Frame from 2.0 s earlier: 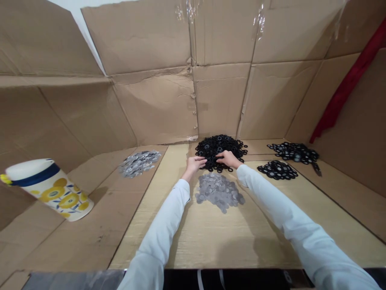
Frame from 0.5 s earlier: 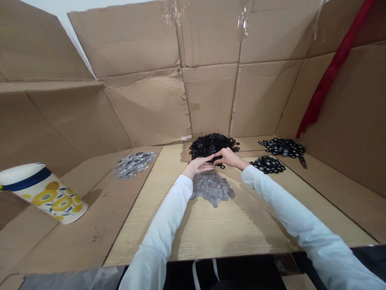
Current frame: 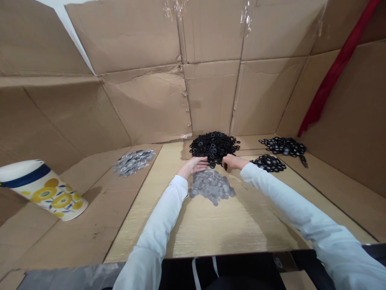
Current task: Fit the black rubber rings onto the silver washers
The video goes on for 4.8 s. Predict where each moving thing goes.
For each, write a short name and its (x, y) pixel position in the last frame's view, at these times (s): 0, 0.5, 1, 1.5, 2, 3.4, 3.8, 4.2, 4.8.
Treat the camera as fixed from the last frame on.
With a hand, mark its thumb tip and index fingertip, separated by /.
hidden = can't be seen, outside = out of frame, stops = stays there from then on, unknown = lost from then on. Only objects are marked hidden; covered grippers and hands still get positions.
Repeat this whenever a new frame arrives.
black rubber ring: hidden (225, 164) (224, 164) (218, 162) (212, 166) (208, 170) (208, 171) (212, 173) (211, 172)
left hand: (208, 158)/(208, 160) (210, 158)/(212, 159) (213, 158)/(215, 160) (214, 158)/(217, 159) (202, 160)/(208, 161) (208, 170)/(207, 171) (209, 172)/(209, 174) (212, 174)/(214, 176) (212, 173)/(212, 175)
right hand: (231, 172)/(225, 170) (229, 171)/(222, 168) (228, 167)/(222, 165) (220, 165)/(215, 159) (213, 174)/(209, 165) (214, 183)/(214, 181) (216, 178)/(215, 179) (216, 172)/(216, 173) (216, 171)/(217, 173)

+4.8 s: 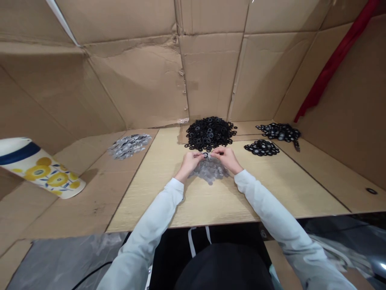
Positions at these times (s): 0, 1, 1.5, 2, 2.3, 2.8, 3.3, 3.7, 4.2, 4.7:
right hand: (210, 154)/(211, 156) (209, 154)/(213, 150) (207, 153)/(211, 147) (209, 155)/(208, 152) (208, 150)/(211, 144) stops

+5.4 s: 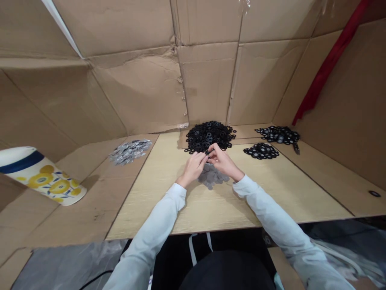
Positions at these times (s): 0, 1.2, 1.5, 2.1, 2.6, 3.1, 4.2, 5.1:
right hand: (207, 160)/(209, 152) (209, 158)/(212, 153) (209, 159)/(211, 153) (209, 155)/(214, 150) (208, 156)/(215, 151) (210, 157)/(214, 151) (208, 158)/(216, 151) (207, 157)/(217, 152)

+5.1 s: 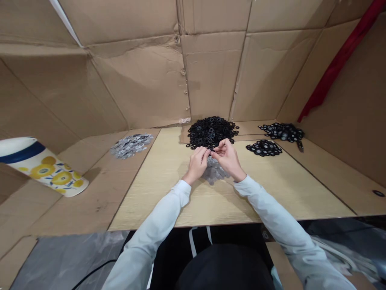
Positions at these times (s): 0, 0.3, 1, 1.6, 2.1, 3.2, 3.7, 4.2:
right hand: (210, 152)/(219, 148) (210, 153)/(220, 148) (211, 153)/(216, 148) (210, 154)/(216, 147) (213, 151)/(211, 148) (214, 153)/(216, 148) stops

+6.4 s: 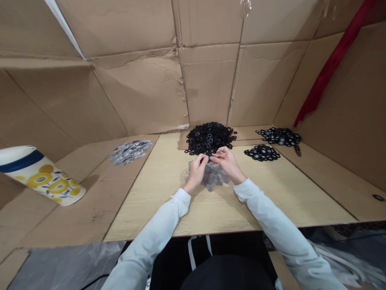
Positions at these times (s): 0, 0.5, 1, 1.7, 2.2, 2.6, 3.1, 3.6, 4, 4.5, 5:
right hand: (210, 157)/(219, 153) (210, 159)/(217, 154) (210, 158)/(220, 152) (212, 161)/(219, 156) (212, 158)/(217, 157) (214, 159)/(216, 155) (210, 158)/(215, 152) (212, 157)/(208, 158) (212, 158)/(209, 157) (207, 156)/(209, 155) (210, 154)/(210, 152)

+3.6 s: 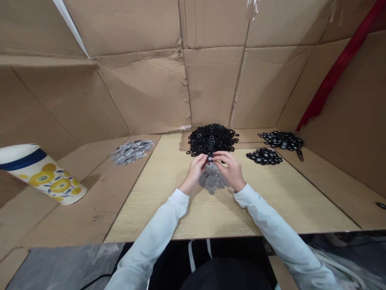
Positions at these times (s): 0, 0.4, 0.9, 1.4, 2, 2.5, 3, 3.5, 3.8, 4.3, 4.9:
left hand: (209, 155)/(206, 161) (209, 157)/(208, 161) (210, 158)/(209, 163) (207, 156)/(208, 157) (211, 160)/(211, 159) (211, 161)/(211, 161) (214, 162)/(213, 160) (215, 163)/(213, 163) (213, 162)/(212, 162) (213, 162)/(212, 164) (211, 159)/(212, 161)

